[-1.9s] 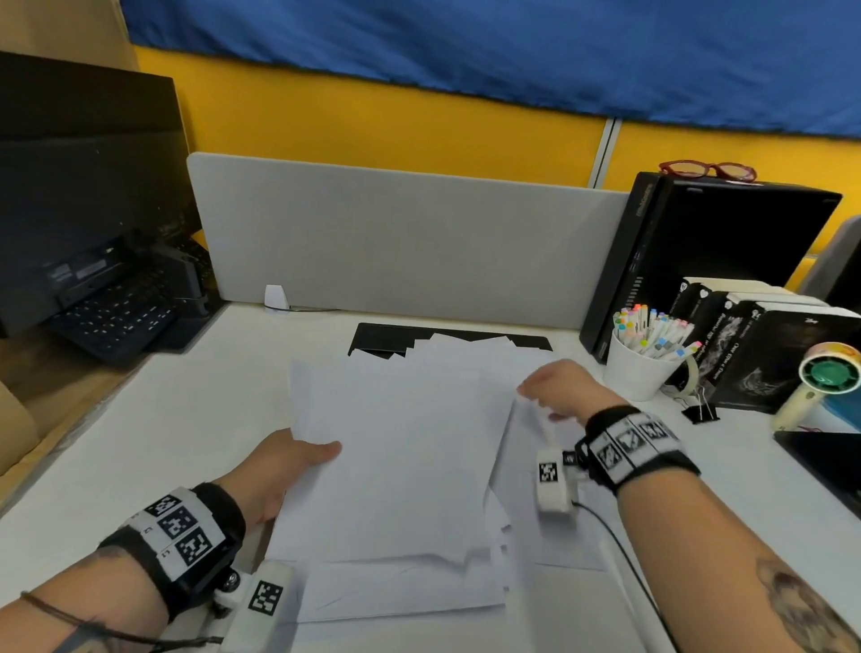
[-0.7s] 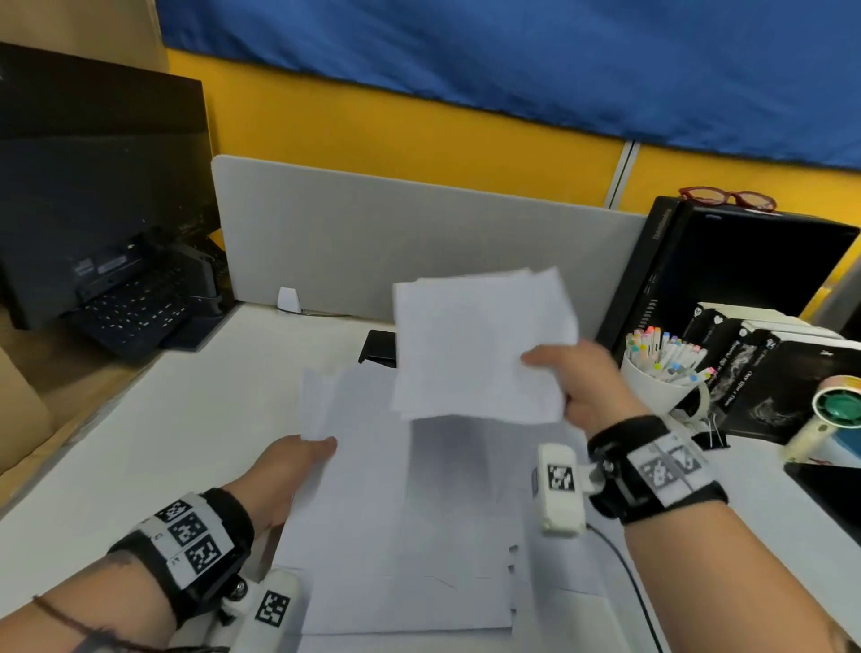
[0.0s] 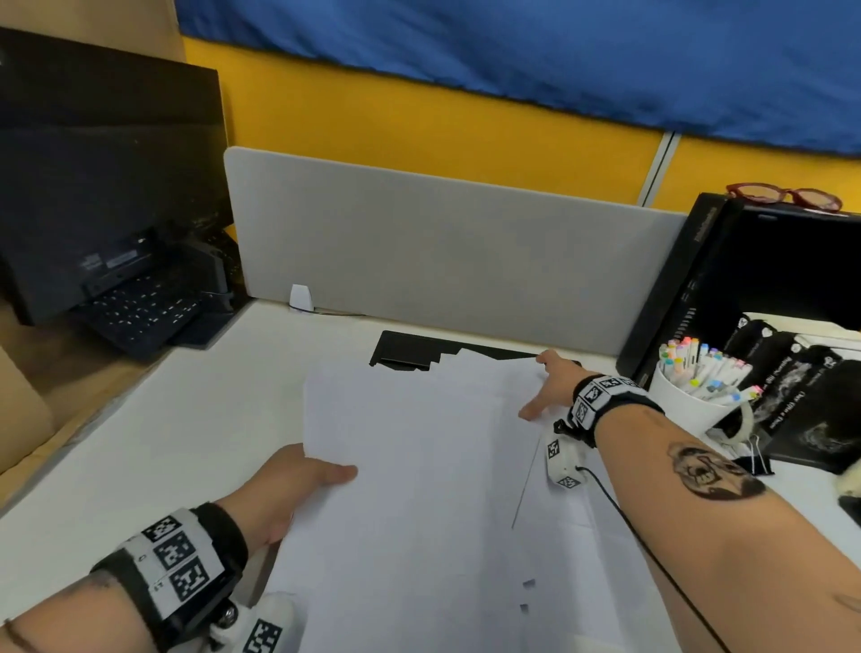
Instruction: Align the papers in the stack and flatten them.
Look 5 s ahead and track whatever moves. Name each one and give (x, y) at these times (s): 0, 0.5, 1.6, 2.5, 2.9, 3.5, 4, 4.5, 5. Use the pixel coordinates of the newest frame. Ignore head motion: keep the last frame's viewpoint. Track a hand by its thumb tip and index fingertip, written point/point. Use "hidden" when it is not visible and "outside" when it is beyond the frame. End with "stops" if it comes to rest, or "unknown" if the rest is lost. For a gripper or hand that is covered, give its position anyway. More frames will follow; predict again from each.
stack of white papers: (424, 505) (427, 488) (428, 497) (426, 501) (422, 492) (423, 500) (424, 501) (416, 498) (407, 513)
left hand: (355, 475)/(356, 463) (355, 476)/(359, 461) (358, 474)/(361, 461) (359, 442)/(365, 449) (330, 417)/(355, 453) (362, 468)/(359, 466) (363, 509)/(360, 477) (330, 478)/(343, 471) (356, 432)/(361, 453)
right hand: (524, 418)/(539, 363) (521, 426)/(520, 363) (545, 412)/(556, 386) (513, 468)/(530, 447) (530, 473)/(522, 452) (555, 464)/(552, 458) (514, 463)/(521, 477) (598, 474)/(583, 472) (530, 486)/(528, 478)

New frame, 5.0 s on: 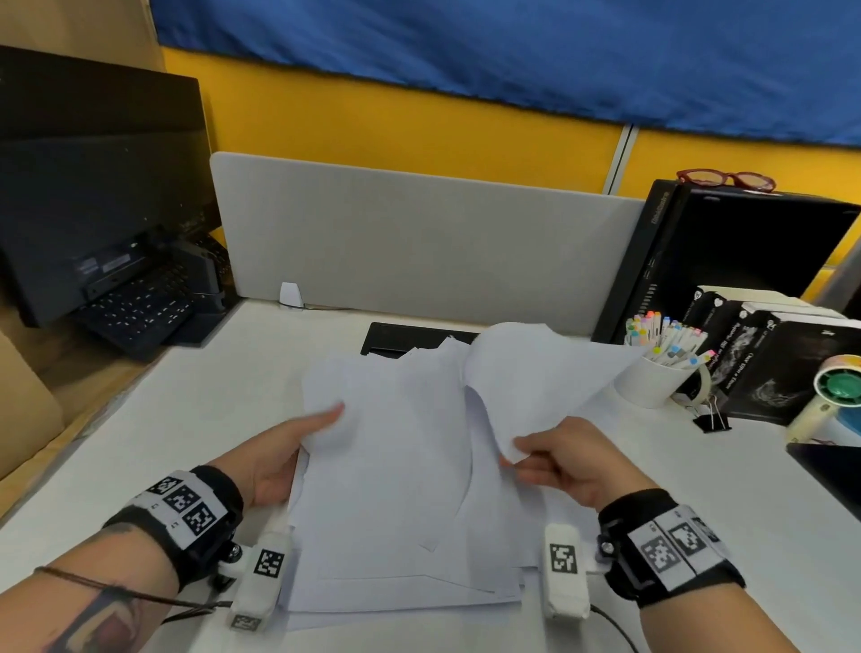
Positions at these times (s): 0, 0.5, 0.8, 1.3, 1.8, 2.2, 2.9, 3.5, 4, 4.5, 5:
stack of white papers: (404, 478) (404, 476) (407, 472) (424, 462) (466, 293) (457, 348) (460, 339) (451, 335) (469, 353) (475, 317) (472, 362)
left hand: (353, 407)/(359, 430) (335, 445)/(344, 443) (355, 422)/(361, 434) (373, 431)/(364, 420) (404, 322)/(401, 273) (394, 325)/(392, 298) (404, 383)/(396, 351) (410, 364)/(391, 309) (428, 294)/(419, 248) (428, 258)/(426, 193) (433, 289)/(422, 245)
right hand: (514, 446)/(512, 441) (516, 394)/(527, 364) (482, 464)/(488, 453) (469, 482)/(517, 420) (524, 316)/(541, 283) (514, 352)/(532, 329) (521, 319)/(552, 302) (517, 355)/(547, 314) (535, 318)/(552, 281) (534, 278)/(546, 244) (543, 302)/(566, 270)

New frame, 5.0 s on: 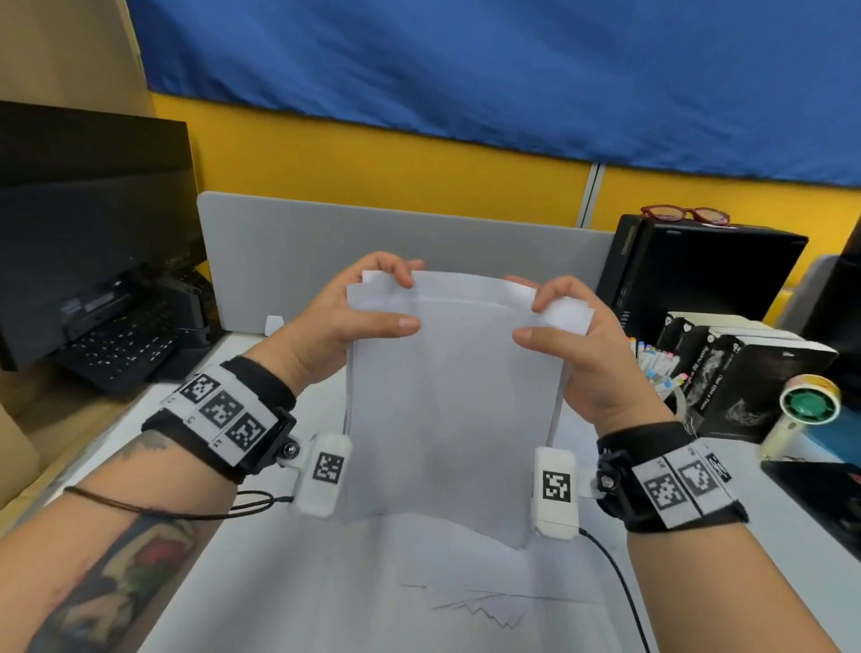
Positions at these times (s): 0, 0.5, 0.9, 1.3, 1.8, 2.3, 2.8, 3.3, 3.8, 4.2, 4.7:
stack of white papers: (455, 397) (458, 408) (453, 403) (415, 484) (407, 484) (413, 477) (471, 431) (467, 412) (426, 495) (439, 501) (417, 513)
left hand: (415, 329)/(404, 287) (411, 345)/(399, 306) (411, 425)/(412, 404) (364, 481)/(356, 466) (355, 487)/(352, 476) (354, 490)/(352, 477) (345, 482)/(344, 471) (369, 476)/(342, 440) (376, 501)/(361, 474) (362, 500)/(357, 474) (372, 503)/(359, 478)
right hand: (519, 338)/(540, 308) (524, 351)/(537, 320) (490, 402)/(503, 385) (558, 441)/(606, 451) (535, 442)/(556, 456) (547, 432)/(562, 424) (645, 357)/(661, 346) (564, 396)/(580, 393) (517, 456)/(532, 446) (577, 435)/(572, 434) (481, 441)/(521, 426)

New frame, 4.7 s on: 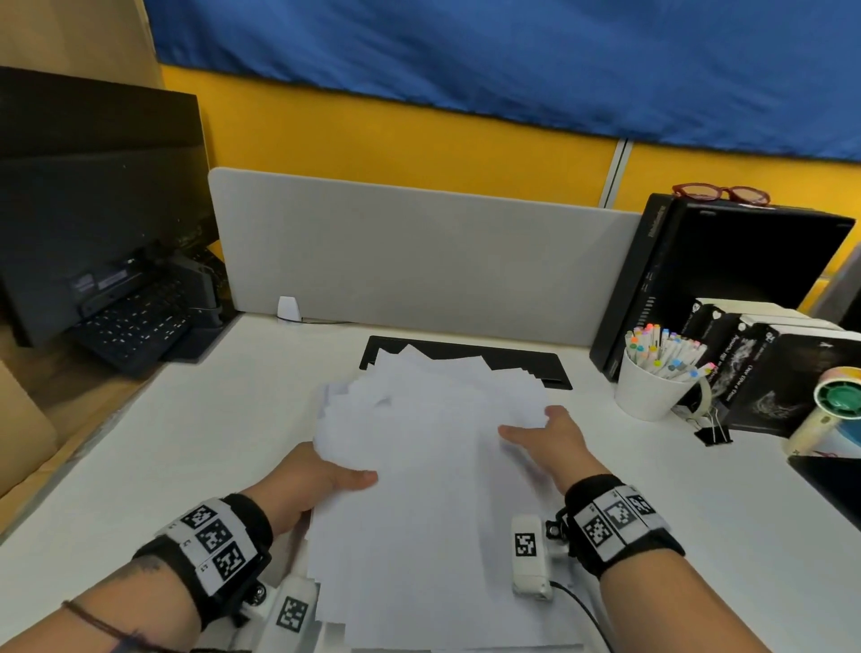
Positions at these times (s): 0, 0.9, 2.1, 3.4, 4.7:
stack of white papers: (430, 498) (415, 507) (409, 484) (419, 473) (419, 504)
left hand: (386, 488)/(372, 462) (380, 427)/(383, 430) (354, 452)/(354, 449) (353, 463)/(352, 459) (373, 473)/(366, 451)
right hand: (497, 428)/(538, 413) (465, 482)/(465, 458) (492, 441)/(535, 417) (615, 298)/(633, 280) (518, 463)/(536, 470)

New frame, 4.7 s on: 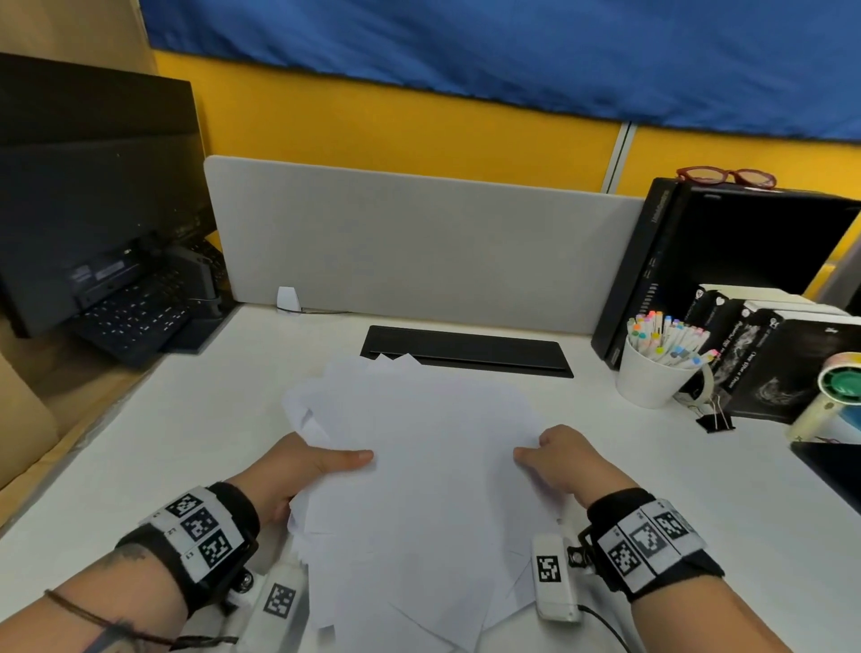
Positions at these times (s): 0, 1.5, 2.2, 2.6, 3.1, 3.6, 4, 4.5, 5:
stack of white papers: (420, 491) (426, 498) (446, 486) (440, 391) (413, 257) (437, 384) (451, 459) (447, 481) (465, 338)
left hand: (373, 461)/(366, 440) (352, 478)/(367, 467) (409, 443)/(413, 450) (403, 389)/(398, 363) (381, 324)/(393, 329) (423, 406)/(430, 407) (247, 362)/(358, 393) (373, 428)/(378, 441) (379, 357)/(361, 303)
right hand: (518, 451)/(536, 458) (503, 445)/(537, 438) (502, 476)/(530, 447) (528, 412)/(591, 418) (534, 369)/(524, 343) (492, 402)/(496, 386) (543, 466)/(535, 455) (541, 484)/(538, 453) (561, 399)/(576, 358)

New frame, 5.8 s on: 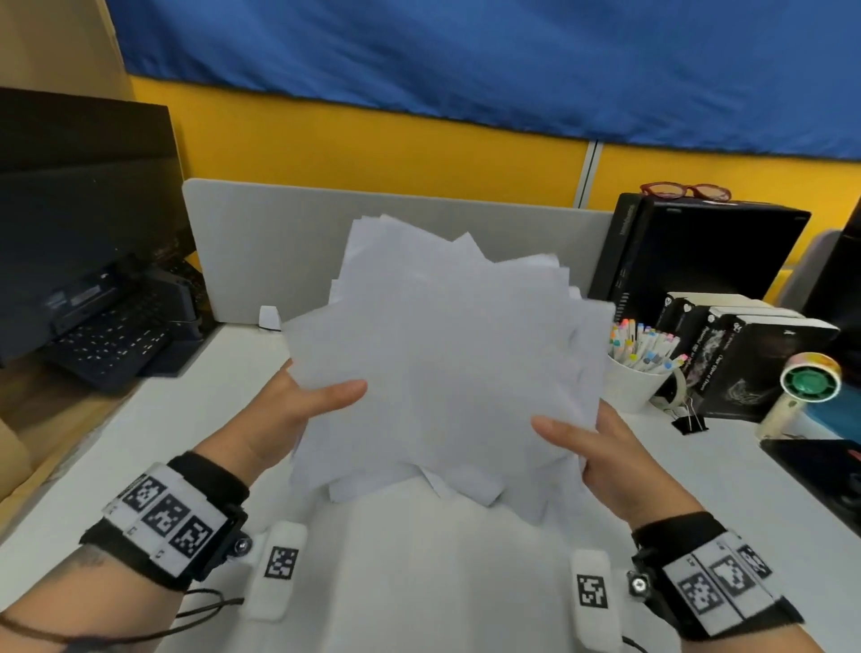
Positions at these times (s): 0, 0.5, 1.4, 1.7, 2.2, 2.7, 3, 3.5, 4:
stack of white papers: (451, 364) (455, 379) (442, 390) (441, 407) (422, 338) (420, 380) (418, 403) (432, 386) (438, 432)
left hand: (375, 389)/(371, 342) (375, 378)/(368, 354) (338, 300)/(326, 301) (374, 371)/(341, 326) (344, 350)/(328, 315) (356, 433)/(339, 373) (349, 413)/(332, 363) (345, 426)/(343, 382) (350, 435)/(347, 386)
right hand: (532, 417)/(531, 377) (546, 391)/(551, 365) (573, 347)/(549, 337) (581, 353)/(559, 338) (517, 394)/(515, 376) (513, 417)/(518, 393) (541, 386)/(555, 341) (556, 265)/(552, 270) (534, 461)/(529, 406)

